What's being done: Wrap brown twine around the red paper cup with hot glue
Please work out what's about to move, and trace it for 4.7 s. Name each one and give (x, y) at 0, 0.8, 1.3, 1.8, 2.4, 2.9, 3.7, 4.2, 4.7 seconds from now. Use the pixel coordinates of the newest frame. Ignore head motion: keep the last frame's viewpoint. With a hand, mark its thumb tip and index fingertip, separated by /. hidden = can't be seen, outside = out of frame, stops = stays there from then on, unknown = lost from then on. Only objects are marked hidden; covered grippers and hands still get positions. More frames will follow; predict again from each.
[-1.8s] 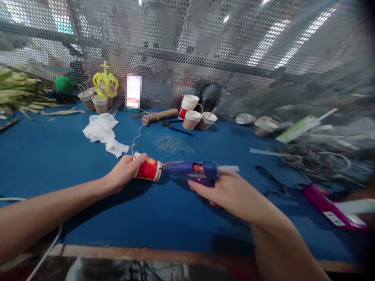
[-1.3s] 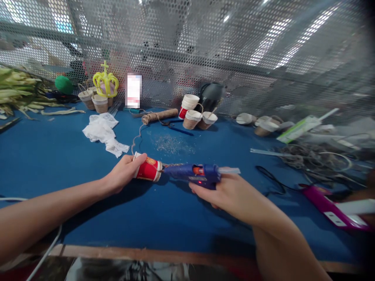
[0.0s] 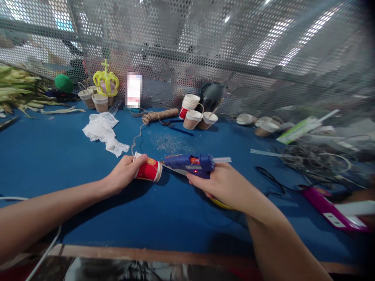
blue hot glue gun: (192, 165) (193, 167) (193, 169) (195, 173) (195, 172) (190, 165) (189, 163) (193, 168) (193, 174)
right hand: (228, 175)/(241, 190) (231, 177)/(244, 190) (231, 181)/(247, 198) (232, 184)/(246, 197) (232, 182)/(244, 195) (228, 175)/(243, 191) (227, 175)/(240, 187) (231, 179)/(246, 194) (231, 184)/(247, 199)

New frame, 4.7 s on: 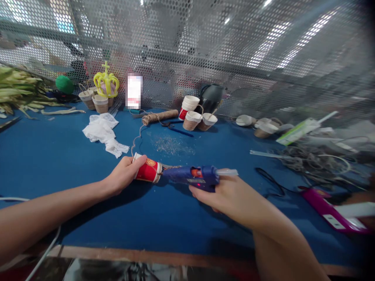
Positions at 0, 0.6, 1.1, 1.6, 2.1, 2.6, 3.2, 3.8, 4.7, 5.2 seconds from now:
blue hot glue gun: (194, 176) (195, 176) (195, 172) (208, 135) (192, 141) (196, 143) stops
brown twine strand: (135, 141) (135, 141) (135, 141) (135, 141) (135, 141) (134, 139) (156, 142) (159, 140) (157, 143) (156, 143)
left hand: (190, 159)/(188, 175) (190, 159)/(188, 176) (190, 159)/(188, 175) (188, 157)/(188, 175) (187, 156)/(188, 175) (194, 161)/(190, 180) (197, 162)/(193, 180) (198, 164)/(193, 182) (199, 166)/(193, 184) (196, 169)/(190, 189)
right hand: (231, 186)/(248, 201) (234, 186)/(248, 198) (232, 183)/(247, 197) (242, 141)/(245, 150) (233, 144)/(237, 150) (195, 174)/(196, 176) (205, 162)/(207, 160) (210, 158)/(211, 161) (208, 161)/(210, 164) (207, 164)/(209, 165)

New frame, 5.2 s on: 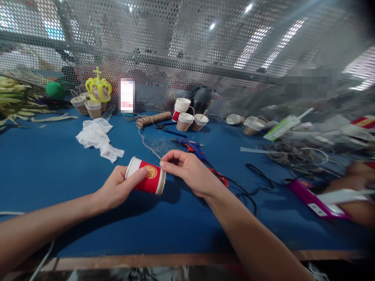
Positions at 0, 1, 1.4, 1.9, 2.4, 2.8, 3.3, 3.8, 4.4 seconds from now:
red paper cup: (146, 176) (143, 180) (137, 168) (138, 169) (138, 168) (144, 169) (141, 174) (140, 176) (139, 177)
brown twine strand: (150, 148) (147, 152) (138, 147) (136, 147) (136, 147) (143, 147) (138, 148) (132, 148) (132, 148)
left hand: (189, 172)/(185, 192) (188, 163)/(189, 178) (181, 153)/(188, 161) (181, 157)/(190, 164) (183, 159)/(189, 169) (191, 171)/(194, 173) (189, 167)/(190, 176) stops
right hand: (200, 166)/(202, 167) (197, 166)/(199, 168) (201, 159)/(202, 163) (195, 172)/(198, 173) (196, 171)/(199, 172) (202, 165)/(205, 169) (199, 168)/(191, 168) (207, 155)/(202, 157) (234, 150)/(234, 150)

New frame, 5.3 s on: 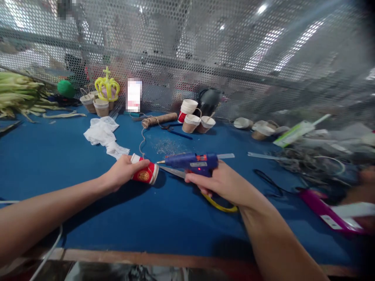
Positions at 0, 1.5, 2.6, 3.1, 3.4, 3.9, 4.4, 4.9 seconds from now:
blue hot glue gun: (193, 162) (189, 181) (191, 177) (192, 176) (192, 174) stops
right hand: (225, 177)/(228, 183) (225, 188)/(233, 199) (226, 186)/(235, 196) (229, 184)/(239, 196) (230, 180)/(238, 193) (227, 179)/(235, 191) (226, 179)/(234, 191) (226, 179)/(238, 193)

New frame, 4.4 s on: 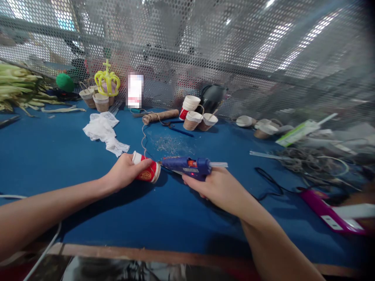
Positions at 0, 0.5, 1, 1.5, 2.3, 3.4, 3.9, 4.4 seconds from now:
blue hot glue gun: (189, 166) (190, 168) (190, 168) (191, 172) (192, 178) (191, 180) (193, 174) (190, 170)
right hand: (226, 176)/(235, 189) (227, 176)/(238, 191) (228, 177)/(241, 193) (233, 179)/(237, 192) (231, 186)/(241, 198) (230, 186)/(240, 199) (232, 183)/(243, 196) (230, 178)/(244, 194)

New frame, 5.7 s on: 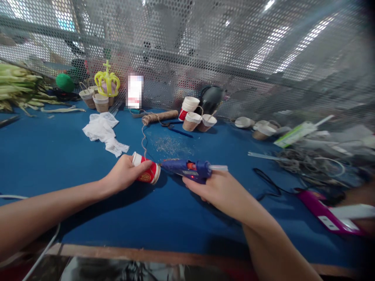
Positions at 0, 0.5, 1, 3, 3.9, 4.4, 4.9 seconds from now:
blue hot glue gun: (188, 169) (191, 175) (189, 181) (191, 142) stops
brown twine strand: (142, 141) (142, 141) (142, 141) (142, 141) (167, 138) (166, 140) (165, 140)
left hand: (194, 164)/(185, 176) (192, 163)/(186, 174) (193, 163)/(185, 175) (195, 170)/(191, 182) (197, 168)/(194, 173) (198, 171)/(193, 177) (199, 174)/(195, 179)
right hand: (228, 178)/(237, 192) (230, 184)/(244, 197) (228, 190)/(234, 200) (201, 151)/(205, 163) (206, 155)/(204, 152) (203, 156)/(202, 154) (204, 159)/(202, 157)

